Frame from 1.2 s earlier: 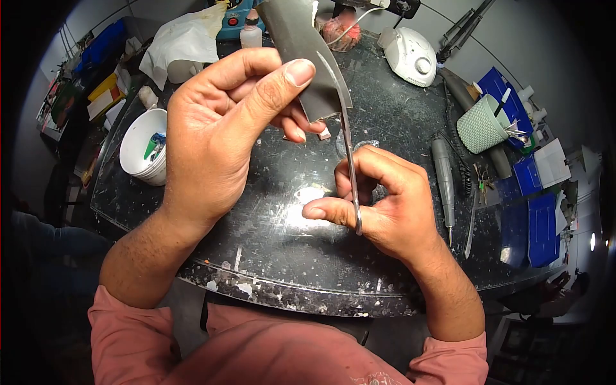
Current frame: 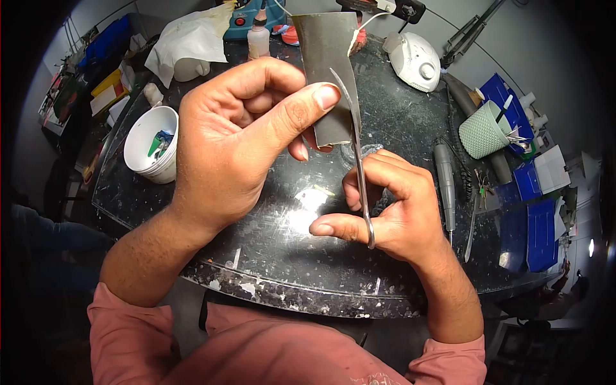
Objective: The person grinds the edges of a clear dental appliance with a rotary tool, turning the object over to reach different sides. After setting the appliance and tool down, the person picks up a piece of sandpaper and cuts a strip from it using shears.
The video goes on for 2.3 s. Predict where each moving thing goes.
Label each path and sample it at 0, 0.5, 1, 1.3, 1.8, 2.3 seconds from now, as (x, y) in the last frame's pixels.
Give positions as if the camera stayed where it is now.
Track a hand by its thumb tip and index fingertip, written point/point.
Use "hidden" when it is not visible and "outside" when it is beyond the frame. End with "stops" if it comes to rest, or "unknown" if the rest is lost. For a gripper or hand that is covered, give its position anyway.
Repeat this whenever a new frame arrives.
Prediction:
left hand: (320, 96)/(320, 107) (319, 88)/(318, 107) (311, 85)/(315, 72) (309, 84)/(306, 80) (305, 78)/(308, 75) (307, 78)/(307, 75)
right hand: (316, 234)/(374, 207) (316, 220)/(366, 203) (316, 223)/(364, 207) (316, 214)/(362, 205) (311, 229)/(353, 211) (315, 216)/(356, 207)

